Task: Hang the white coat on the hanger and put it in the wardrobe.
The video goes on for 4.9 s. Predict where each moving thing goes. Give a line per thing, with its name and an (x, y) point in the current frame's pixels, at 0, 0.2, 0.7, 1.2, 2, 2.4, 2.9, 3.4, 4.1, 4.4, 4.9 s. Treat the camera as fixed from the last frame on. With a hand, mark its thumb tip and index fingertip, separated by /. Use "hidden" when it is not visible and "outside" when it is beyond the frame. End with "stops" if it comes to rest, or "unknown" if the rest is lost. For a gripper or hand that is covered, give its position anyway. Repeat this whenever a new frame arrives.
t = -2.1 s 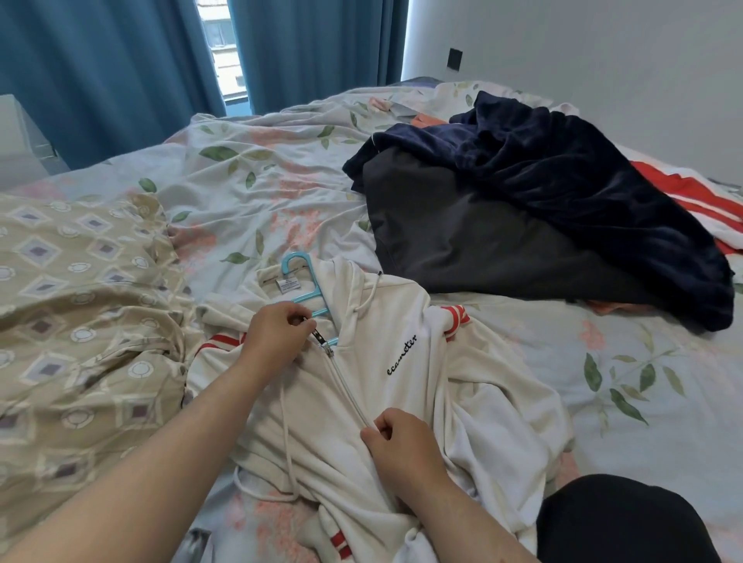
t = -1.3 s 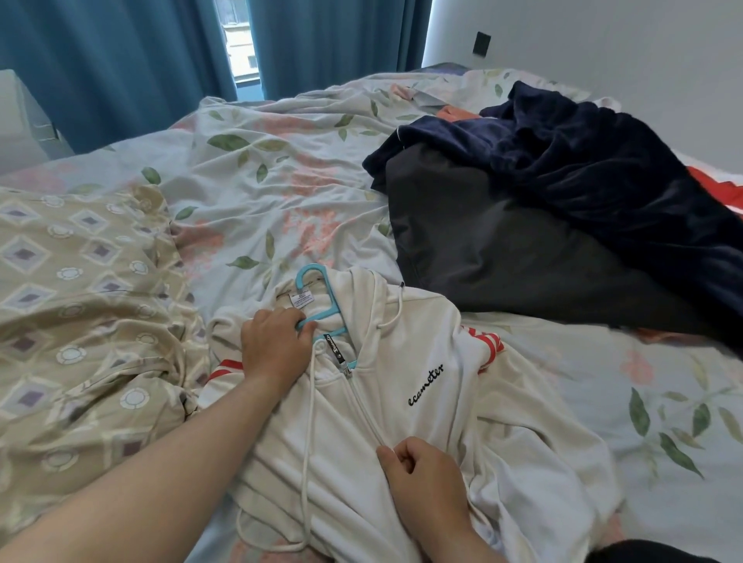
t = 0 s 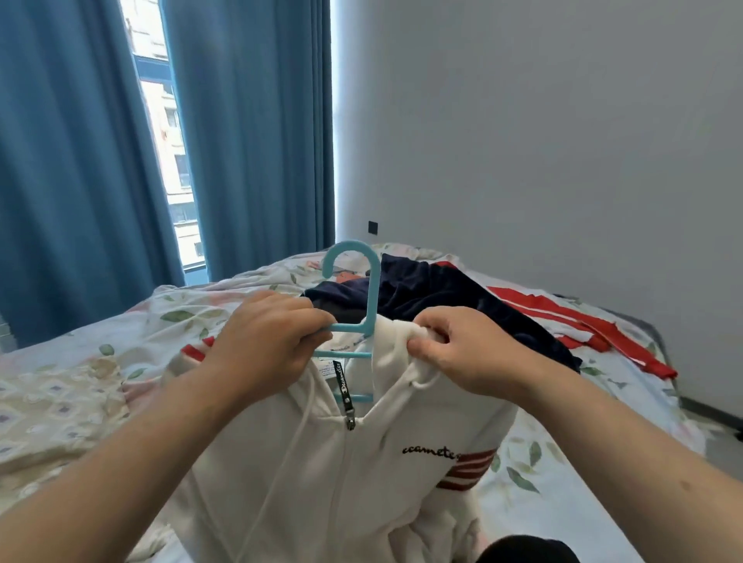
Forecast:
white zip hoodie with red sleeve stripes: (342, 464) (370, 421) (421, 332) (458, 332) (472, 286) (487, 287) (505, 284) (527, 298) outside outside outside
light blue plastic hanger: (363, 327) (387, 273) (431, 181) (490, 192) (489, 124) (512, 122) (550, 131) (602, 133) outside outside outside
left hand: (323, 333)/(326, 331) (353, 277)/(349, 279) (377, 175)/(375, 187) (424, 187)/(415, 201) (435, 122)/(446, 122) (462, 116)/(488, 78) (409, 151)/(365, 186) (442, 137)/(392, 177) outside/(680, 21) outside outside
right hand: (406, 338)/(414, 349) (442, 276)/(446, 288) (563, 171)/(554, 180) (501, 223)/(506, 229) (620, 175)/(633, 167) (605, 135)/(648, 157) (671, 103)/(716, 132) (631, 153)/(692, 168) outside outside outside

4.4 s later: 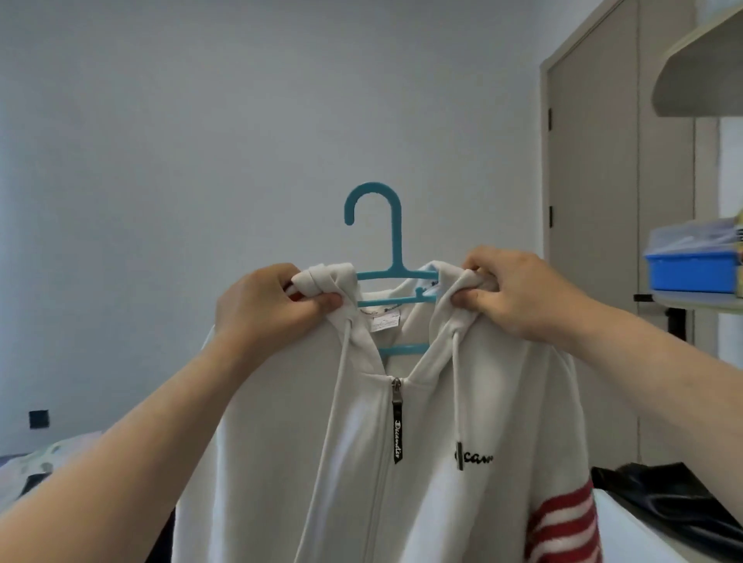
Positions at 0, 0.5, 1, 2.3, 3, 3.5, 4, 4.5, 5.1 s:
white zip hoodie with red sleeve stripes: (383, 441) (466, 455) (459, 443) (495, 252) (526, 236) (551, 230) (588, 232) (607, 233) (611, 182)
light blue plastic hanger: (397, 272) (472, 363) (456, 389) (494, 230) (547, 220) (581, 209) (640, 204) (683, 181) (688, 77)
left hand: (336, 292)/(309, 292) (434, 373)/(420, 373) (430, 394)/(410, 402) (464, 226)/(448, 242) (514, 222)/(508, 234) (544, 210)/(537, 224) unknown
right hand: (450, 297)/(467, 289) (499, 379)/(504, 374) (477, 403)/(478, 389) (517, 238)/(520, 233) (562, 220)/(568, 220) (594, 208)/(606, 215) (642, 203)/(651, 201) (650, 182)/(659, 174) (662, 103)/(685, 78)

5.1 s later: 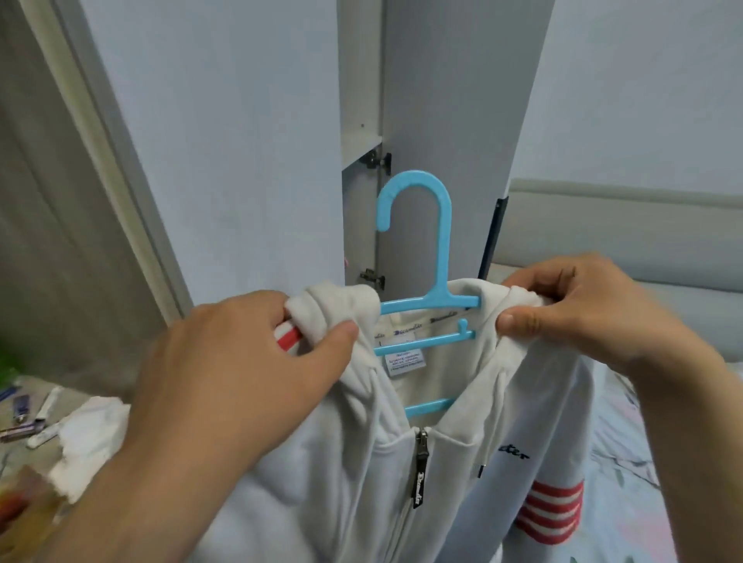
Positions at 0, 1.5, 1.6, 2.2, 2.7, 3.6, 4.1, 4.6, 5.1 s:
white zip hoodie with red sleeve stripes: (406, 464) (447, 289) (452, 284) (415, 261) (385, 239) (375, 273) (351, 250) (343, 247) (339, 251)
light blue plastic hanger: (439, 298) (459, 195) (459, 194) (415, 204) (378, 189) (377, 230) (355, 214) (346, 211) (333, 201)
left hand: (352, 325)/(289, 362) (422, 214)/(403, 225) (424, 214)/(406, 224) (367, 208)/(363, 204) (366, 199)/(356, 188) (353, 227)/(335, 211) (324, 198)/(308, 176) (290, 198)/(285, 194) (287, 196)/(282, 195)
right hand: (493, 330)/(491, 306) (501, 221)/(496, 218) (501, 220)/(494, 216) (433, 230)/(435, 231) (395, 210)/(397, 210) (392, 238)/(396, 245) (369, 220)/(372, 226) (358, 218)/(362, 226) (345, 206)/(350, 211)

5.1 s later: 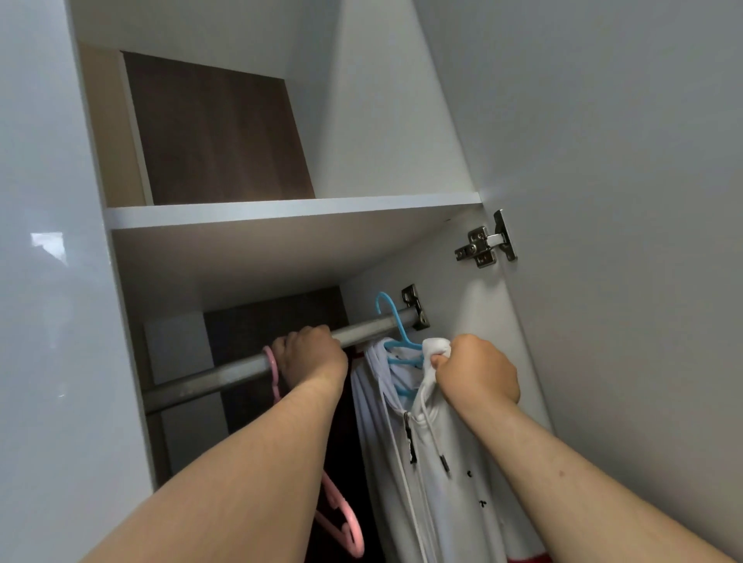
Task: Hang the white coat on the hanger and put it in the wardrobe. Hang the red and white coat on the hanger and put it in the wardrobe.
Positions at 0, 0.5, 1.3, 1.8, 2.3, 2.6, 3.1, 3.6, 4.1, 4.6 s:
white zip hoodie with red sleeve stripes: (435, 464) (436, 490) (468, 542) outside hidden hidden hidden hidden hidden hidden
light blue plastic hanger: (406, 342) (407, 362) (403, 368) (403, 368) hidden hidden hidden hidden hidden hidden
left hand: (327, 341)/(327, 342) (328, 345)/(325, 345) (391, 368)/(358, 351) unknown
right hand: (444, 351)/(455, 360) (439, 369)/(454, 374) (469, 423)/(474, 417) outside unknown

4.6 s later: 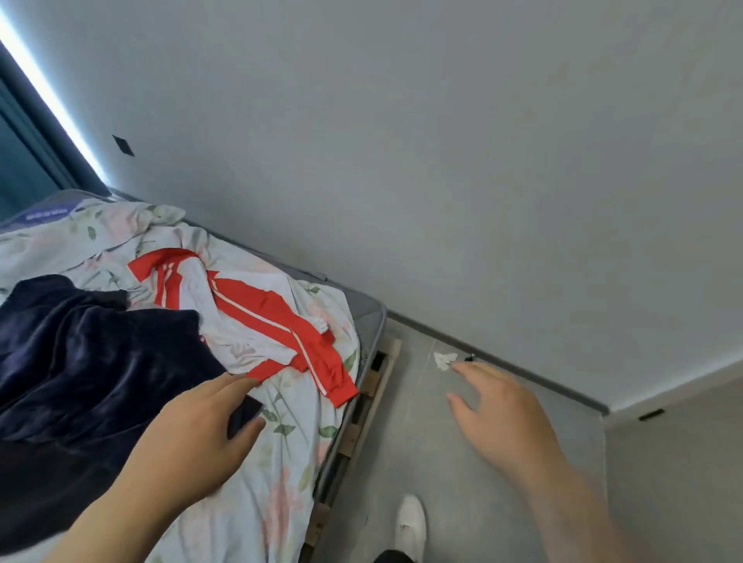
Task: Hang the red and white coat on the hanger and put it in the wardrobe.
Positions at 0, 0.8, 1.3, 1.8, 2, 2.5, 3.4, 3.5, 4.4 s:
red and white track jacket: (250, 319) (250, 319) (250, 319) (250, 319) (250, 319) (225, 319) (234, 307) (239, 304) (202, 266)
left hand: (258, 427)/(253, 391) (301, 314)/(290, 303) (262, 286)/(240, 280) (243, 288)/(225, 286) (231, 299)/(219, 295) (195, 297)/(172, 306) (232, 284)/(216, 285) (237, 290)/(228, 290) (190, 221)/(174, 199)
right hand: (452, 396)/(453, 363) (409, 257)/(396, 249) (352, 220)/(343, 220) (285, 269)/(277, 267) (259, 291)/(254, 288) (194, 282)/(209, 275) (216, 277)/(205, 273) (219, 276)/(203, 266) (230, 237)/(197, 235)

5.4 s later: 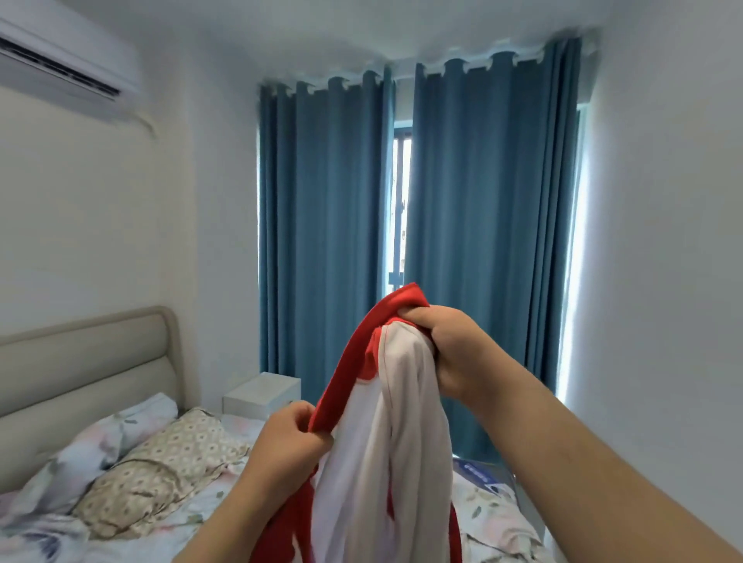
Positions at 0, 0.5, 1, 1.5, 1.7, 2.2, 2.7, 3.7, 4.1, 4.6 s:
red and white track jacket: (377, 435) (424, 444) (368, 547) hidden hidden hidden outside outside outside outside
left hand: (324, 443)/(328, 437) (318, 454)/(343, 450) (240, 391)/(326, 397) unknown
right hand: (398, 318)/(380, 326) (480, 294)/(438, 296) outside/(332, 413) unknown

